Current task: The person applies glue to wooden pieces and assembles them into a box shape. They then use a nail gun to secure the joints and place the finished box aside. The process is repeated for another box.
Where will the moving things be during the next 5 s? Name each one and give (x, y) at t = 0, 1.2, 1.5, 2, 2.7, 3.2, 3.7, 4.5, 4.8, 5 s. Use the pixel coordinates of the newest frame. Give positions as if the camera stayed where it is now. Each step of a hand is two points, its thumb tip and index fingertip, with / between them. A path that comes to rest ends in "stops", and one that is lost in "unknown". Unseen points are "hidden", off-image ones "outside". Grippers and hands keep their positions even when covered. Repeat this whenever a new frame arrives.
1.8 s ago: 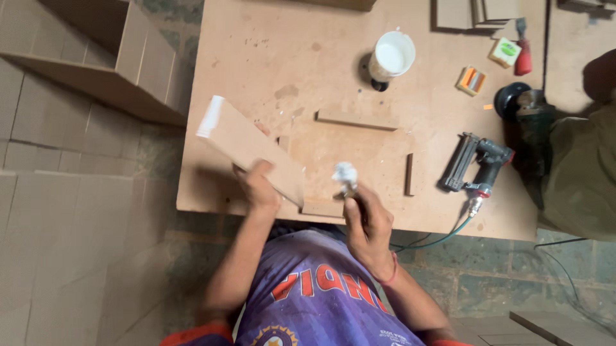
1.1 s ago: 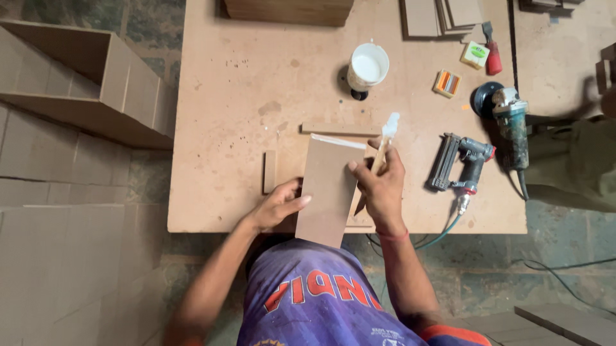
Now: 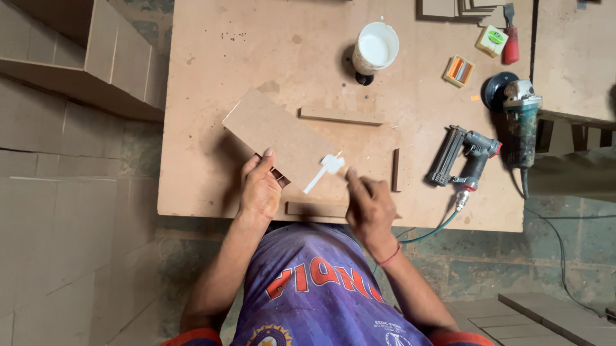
wooden glue stick: (358, 185) (411, 45) stops
short MDF panel: (281, 141) (279, 159) (326, 155) (388, 160) (395, 169) (396, 180) stops
short MDF panel: (279, 143) (265, 171) (269, 153) (184, 157) (234, 166) (261, 182) (261, 195) (261, 162) stops
long MDF panel: hidden outside hidden hidden hidden hidden outside (339, 119) stops
left hand: (269, 151)/(274, 147) (280, 180)/(274, 171) (257, 165)/(263, 169) (201, 153)/(218, 127) (241, 182)/(237, 162) (260, 187)/(253, 158) (258, 197)/(251, 167) (267, 142)/(262, 109) stops
right hand: (356, 190)/(350, 170) (321, 134)/(320, 122) (336, 161)/(354, 172) (391, 159)/(398, 166) (396, 161)/(415, 161) (336, 80)/(344, 57) (291, 11)/outside (363, 127)/(356, 118) (360, 127)/(353, 120) (358, 125)/(353, 117)

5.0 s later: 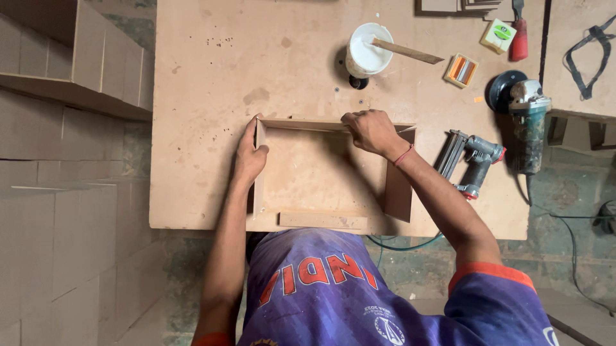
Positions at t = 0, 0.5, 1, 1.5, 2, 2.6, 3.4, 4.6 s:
short MDF panel: (400, 183) (400, 183) (396, 169) (396, 168) (396, 168) (396, 169) (424, 163) (424, 163)
short MDF panel: (258, 167) (257, 165) (260, 162) (262, 158) (262, 157) (262, 158) (288, 156) (288, 156)
long MDF panel: (337, 126) (331, 120) (350, 114) stops
left hand: (262, 149)/(258, 114) (260, 145)/(256, 110) (261, 142)/(259, 110) (259, 141)/(260, 109) (260, 139)/(261, 106) (261, 140)/(262, 107) (240, 117)/(228, 107) (247, 115)/(237, 108)
right hand: (355, 130)/(349, 122) (376, 134)/(386, 111) (398, 157)/(405, 122) (398, 155)/(401, 124) (397, 154)/(401, 123) (395, 155)/(400, 126) (404, 28)/outside outside

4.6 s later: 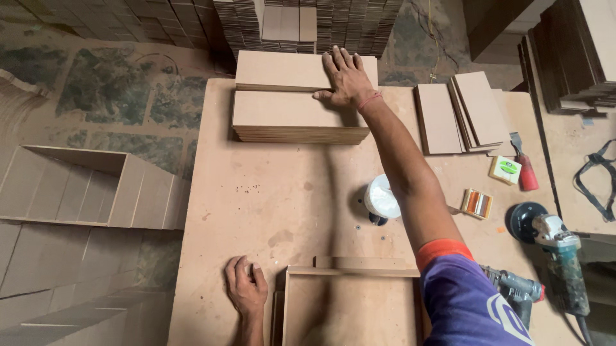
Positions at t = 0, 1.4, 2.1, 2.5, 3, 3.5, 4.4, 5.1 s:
short MDF panel: (286, 309) (286, 309) (286, 309) (286, 309) (286, 309) (286, 334) (283, 327) (288, 312)
long MDF panel: (306, 71) (404, 293) outside outside outside outside outside outside
left hand: (254, 263)/(244, 256) (276, 249)/(273, 243) (259, 246)/(255, 243) (260, 281)/(255, 283) outside outside outside outside
right hand: (313, 96)/(327, 52) (400, 317)/(399, 299) outside outside outside outside outside outside

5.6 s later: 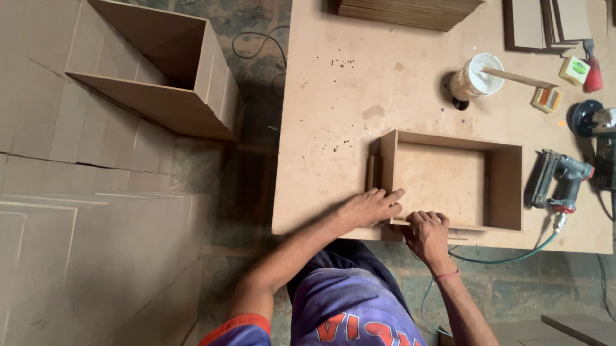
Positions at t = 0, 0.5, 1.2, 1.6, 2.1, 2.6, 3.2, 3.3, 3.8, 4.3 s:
short MDF panel: (389, 173) (379, 224) stops
long MDF panel: (452, 228) (455, 217) (390, 246) (390, 246) (392, 250) (405, 254) (408, 255) stops
grey and red pneumatic nail gun: (558, 180) (558, 180) (558, 180) (558, 180) (558, 180) (547, 207) (534, 252) (528, 265) (519, 274) (526, 278)
left hand: (384, 213)/(392, 208) (400, 223)/(406, 182) (454, 258)/(449, 228) (460, 257)/(449, 239) (465, 260)/(463, 234) (458, 254)/(477, 237) (464, 255)/(478, 237) (465, 254)/(479, 237) (462, 253)/(477, 235) (460, 253)/(476, 235)
right hand: (404, 226)/(409, 221) (445, 222)/(460, 202) (453, 252)/(452, 244) (454, 251)/(452, 244) (455, 254)/(453, 249) (532, 215)/(549, 213) (510, 248)/(502, 244) (504, 256)/(493, 253) (493, 269)/(483, 263) (497, 276)/(487, 267)

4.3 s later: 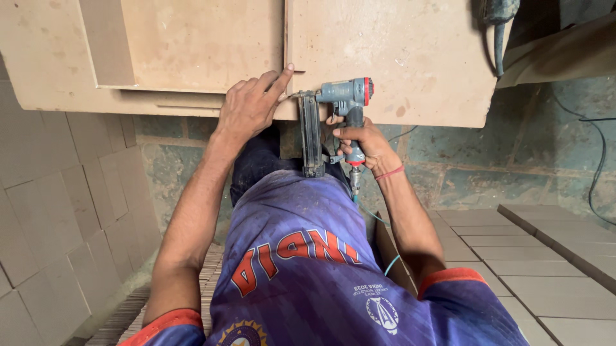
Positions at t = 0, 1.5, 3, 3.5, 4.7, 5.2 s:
long MDF panel: (193, 90) (192, 91) (212, 77) stops
grey and red pneumatic nail gun: (335, 121) (339, 116) (313, 137) (318, 135) outside outside
left hand: (280, 96)/(290, 65) (259, 97)/(283, 72) (299, 127)/(292, 122) (302, 130)/(290, 119) outside outside
right hand: (335, 133)/(330, 122) (347, 134)/(338, 120) (320, 180)/(316, 134) (322, 188)/(319, 136) (387, 40)/(390, 40) (367, 23)/(366, 16)

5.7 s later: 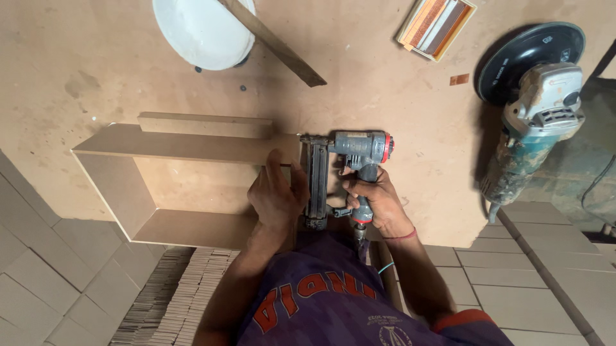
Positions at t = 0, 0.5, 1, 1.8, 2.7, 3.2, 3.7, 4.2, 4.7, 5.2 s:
grey and red pneumatic nail gun: (345, 173) (350, 171) (351, 176) (366, 166) (361, 71) (372, 76) (370, 76) (370, 80) (375, 82) (354, 113)
left hand: (294, 160)/(278, 147) (303, 163)/(277, 139) (296, 158)/(281, 140) (299, 159)/(281, 136) (317, 163)/(291, 133) (320, 165)/(294, 135) (322, 165)/(295, 135) (323, 165)/(297, 136) (321, 165)/(293, 135) (156, 147)/(105, 130)
right hand: (349, 185)/(348, 172) (349, 186)/(349, 173) (352, 193)/(351, 178) (364, 183)/(360, 167) (368, 71)/(362, 65) (383, 80)/(383, 71) (387, 80)/(389, 74) (388, 84)/(389, 84) (390, 89)/(379, 81) (360, 137)/(375, 124)

